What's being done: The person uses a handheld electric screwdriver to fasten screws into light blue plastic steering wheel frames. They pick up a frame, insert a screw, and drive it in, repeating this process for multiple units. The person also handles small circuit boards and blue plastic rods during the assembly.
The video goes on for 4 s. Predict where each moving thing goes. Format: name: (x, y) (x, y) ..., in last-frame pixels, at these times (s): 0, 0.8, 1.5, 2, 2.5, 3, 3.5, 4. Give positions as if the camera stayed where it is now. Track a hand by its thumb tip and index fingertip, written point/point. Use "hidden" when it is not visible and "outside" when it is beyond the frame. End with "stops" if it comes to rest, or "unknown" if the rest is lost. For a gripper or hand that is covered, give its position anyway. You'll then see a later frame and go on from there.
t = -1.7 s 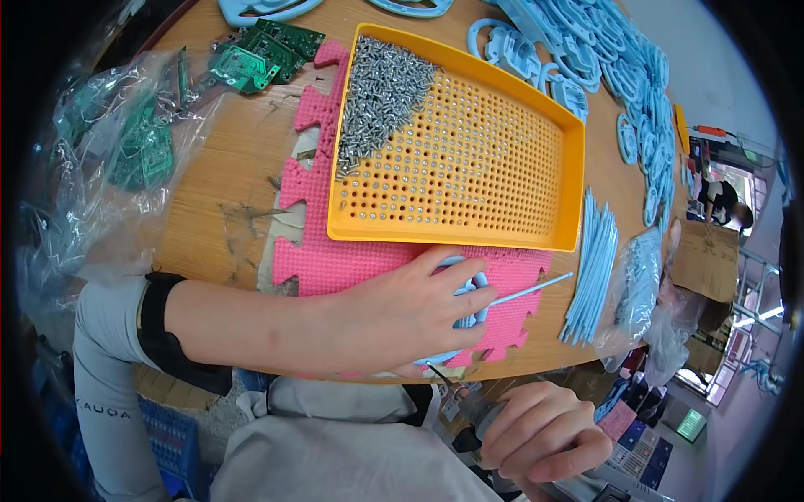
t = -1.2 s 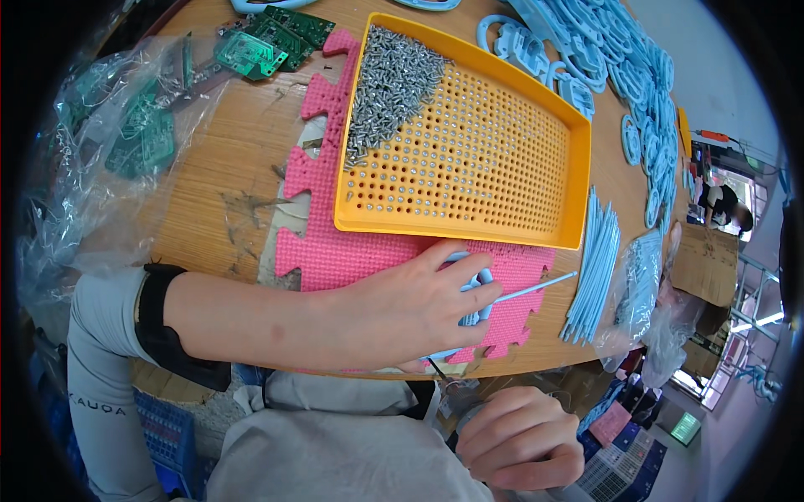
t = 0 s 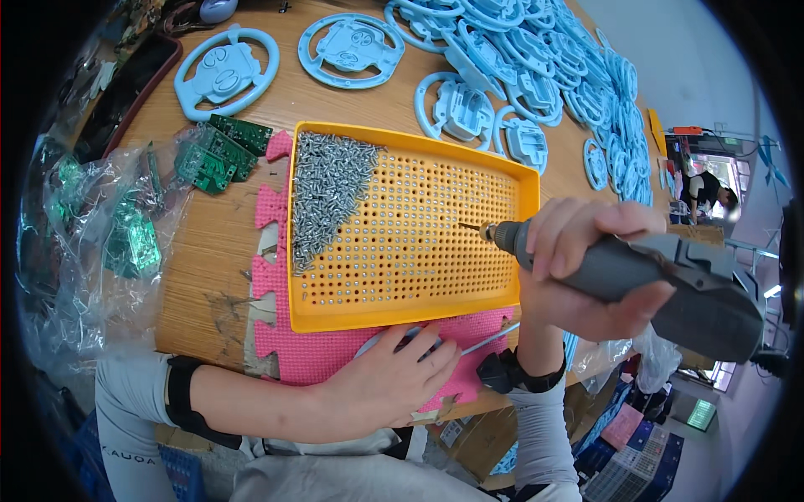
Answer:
grey electric screwdriver: (628, 276) (625, 360) (556, 437) (539, 454) outside (634, 442) (652, 404) (652, 404)
light blue steering wheel assembly with rod: (404, 358) (401, 358) (405, 360) (404, 361) (347, 389) hidden hidden hidden
light blue steering wheel frame: hidden hidden hidden hidden hidden (517, 71) (517, 71) (436, 25)
left hand: (420, 411)/(442, 353) (426, 410)/(447, 362) (415, 413)/(447, 372) (414, 412)/(439, 374) (371, 441)/(413, 400) (324, 276)/(342, 234) (374, 74)/(414, 43) (214, 198)/(207, 155)
right hand: (664, 339)/(614, 213) (684, 428)/(673, 335) (557, 493)/(545, 425) (516, 501)/(515, 436) (602, 457)/(585, 367) (578, 376)/(533, 293) (548, 234)/(544, 223) (423, 72)/(421, 58)

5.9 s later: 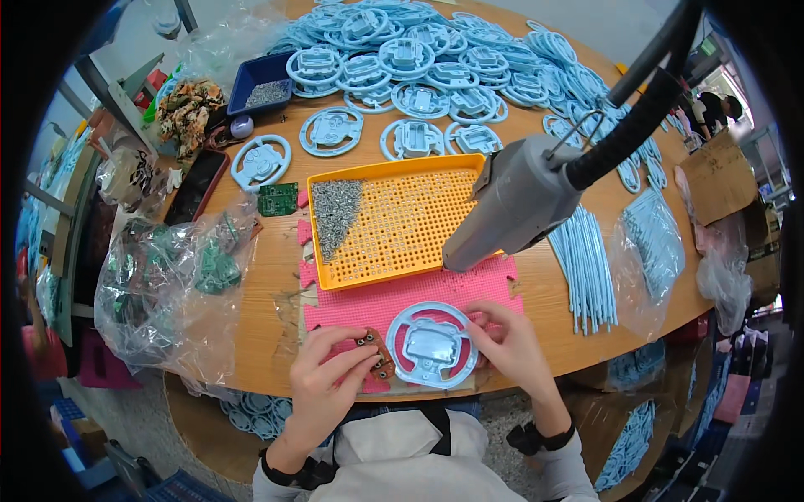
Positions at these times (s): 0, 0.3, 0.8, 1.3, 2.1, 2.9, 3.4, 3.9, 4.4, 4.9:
light blue steering wheel frame: (432, 345) (409, 354) (404, 356) (406, 355) (417, 335) (408, 340) (404, 341) stops
small brown circuit board: (374, 354) (397, 355) (400, 360) (401, 359) (410, 337) (407, 342) stops
thin light blue plastic rod: hidden hidden hidden hidden hidden hidden (524, 326) (486, 328) stops
left hand: (370, 362)/(372, 348) (387, 364)/(391, 349) (387, 376)/(399, 355) (395, 375)/(399, 352) (418, 363)/(412, 336) (417, 372)/(407, 343) (407, 376)/(401, 342) (410, 377)/(406, 344) stops
right hand: (465, 331)/(463, 309) (447, 369)/(447, 352) (434, 381)/(439, 371) (432, 381)/(438, 370) (553, 232)/(560, 230) (566, 207)/(565, 200) (507, 333)/(500, 321) (476, 340)/(458, 329) (482, 344)/(460, 329) (470, 339)/(459, 324)

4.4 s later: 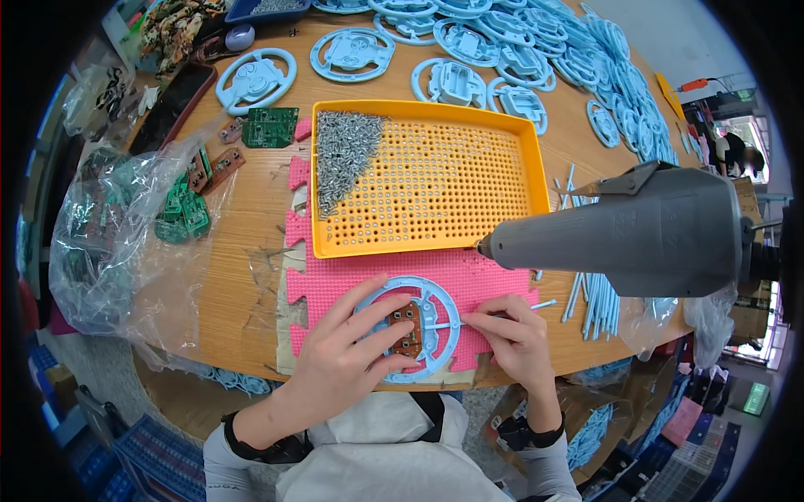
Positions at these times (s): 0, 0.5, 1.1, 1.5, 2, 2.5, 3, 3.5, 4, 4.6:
grey electric screwdriver: (626, 235) (626, 235) (633, 254) (614, 149) (588, 143) (613, 245) (535, 391) (523, 405) (500, 398) (494, 397)
right hand: (484, 334)/(465, 315) (474, 327)/(466, 310) (619, 302)/(597, 192) (656, 153)/(557, 80) (609, 132)/(529, 87) (696, 326)/(617, 154) (526, 399)/(531, 378) (487, 447)/(521, 392) outside/(493, 402) (480, 432)/(501, 400)

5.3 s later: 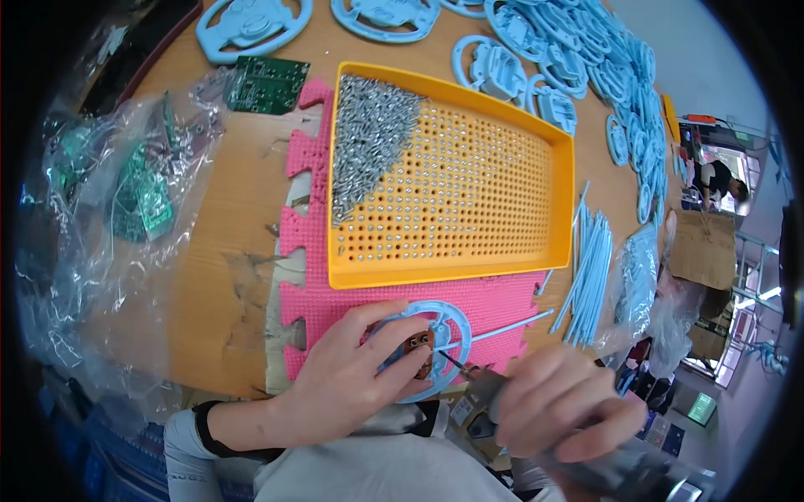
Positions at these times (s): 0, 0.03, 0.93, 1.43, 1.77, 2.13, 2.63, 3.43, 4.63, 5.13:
grey electric screwdriver: (584, 439) (602, 441) (673, 211) (675, 330) (527, 475) (517, 479) (487, 468) (487, 471) (670, 359) (674, 216)
left hand: (417, 385)/(423, 352) (417, 385)/(422, 351) (416, 386)/(419, 356) (420, 376)/(427, 344) (426, 375)/(435, 332) (427, 375)/(438, 307) (425, 377)/(446, 310) (424, 376)/(438, 326) stops
right hand: outside/(585, 448) outside/(605, 444) (703, 219)/(641, 124) (709, 394)/(719, 318) outside outside/(533, 486) outside outside (698, 448)/(716, 331) (709, 230)/(640, 128)

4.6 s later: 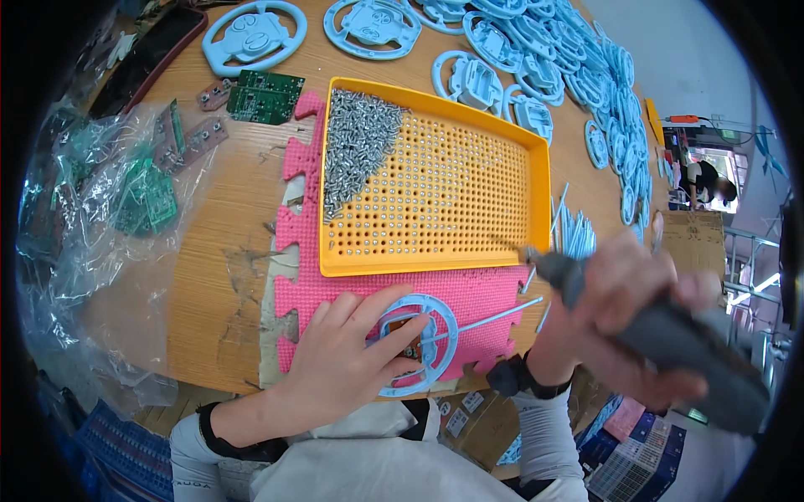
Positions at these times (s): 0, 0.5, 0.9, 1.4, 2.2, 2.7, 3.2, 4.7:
grey electric screwdriver: (647, 326) (638, 200) (646, 205) (547, 465) (513, 461) (628, 389) (633, 207) (587, 425)
left hand: (410, 372)/(422, 322) (408, 377)/(422, 326) (409, 373)/(422, 325) (413, 368)/(420, 322) (415, 371)/(423, 322) (409, 372)/(412, 313) (410, 374)/(411, 308) (411, 371)/(417, 299)
right hand: (693, 416)/(689, 291) (674, 204)/(599, 120) (679, 211)/(606, 113) outside/(561, 479) (482, 475)/(506, 459) (665, 447)/(673, 375) (680, 224)/(605, 126) outside/(604, 409)

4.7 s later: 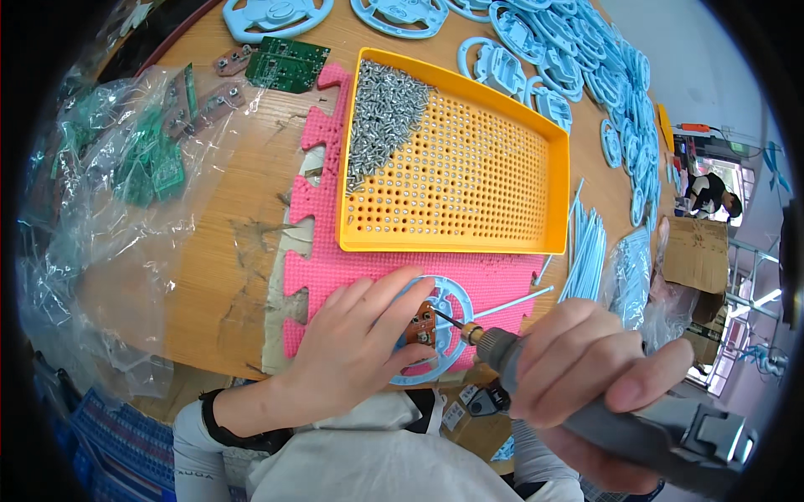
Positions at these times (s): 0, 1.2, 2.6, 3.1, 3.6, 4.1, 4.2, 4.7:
grey electric screwdriver: (609, 408) (646, 406) (660, 287) stops
light blue steering wheel frame: (422, 330) (413, 328) (408, 343) (416, 342) (405, 337) (409, 341) (407, 342) (407, 335)
small brown circuit board: (420, 329) (414, 324) (406, 342) hidden hidden hidden hidden hidden
thin light blue plastic rod: (500, 307) (450, 324) (501, 322) (537, 336) (513, 329) (505, 333) (505, 335) (512, 327)
light blue steering wheel cover: (611, 143) (611, 143) (632, 189) (447, 368) (414, 334) (415, 333) (413, 333) (407, 332)
left hand: (419, 356)/(430, 281) (417, 348)/(425, 280) (393, 333)/(404, 284) (409, 367)/(422, 320) (354, 348)/(350, 288) (365, 352)/(372, 292) (363, 354)/(373, 293) (388, 353)/(381, 283)
right hand: outside/(634, 388) (624, 476)/(604, 352) (654, 219)/(656, 201) (437, 398)/(474, 356) (411, 369)/(415, 311) (412, 366)/(413, 309) (410, 366)/(411, 309) (385, 384)/(382, 284)

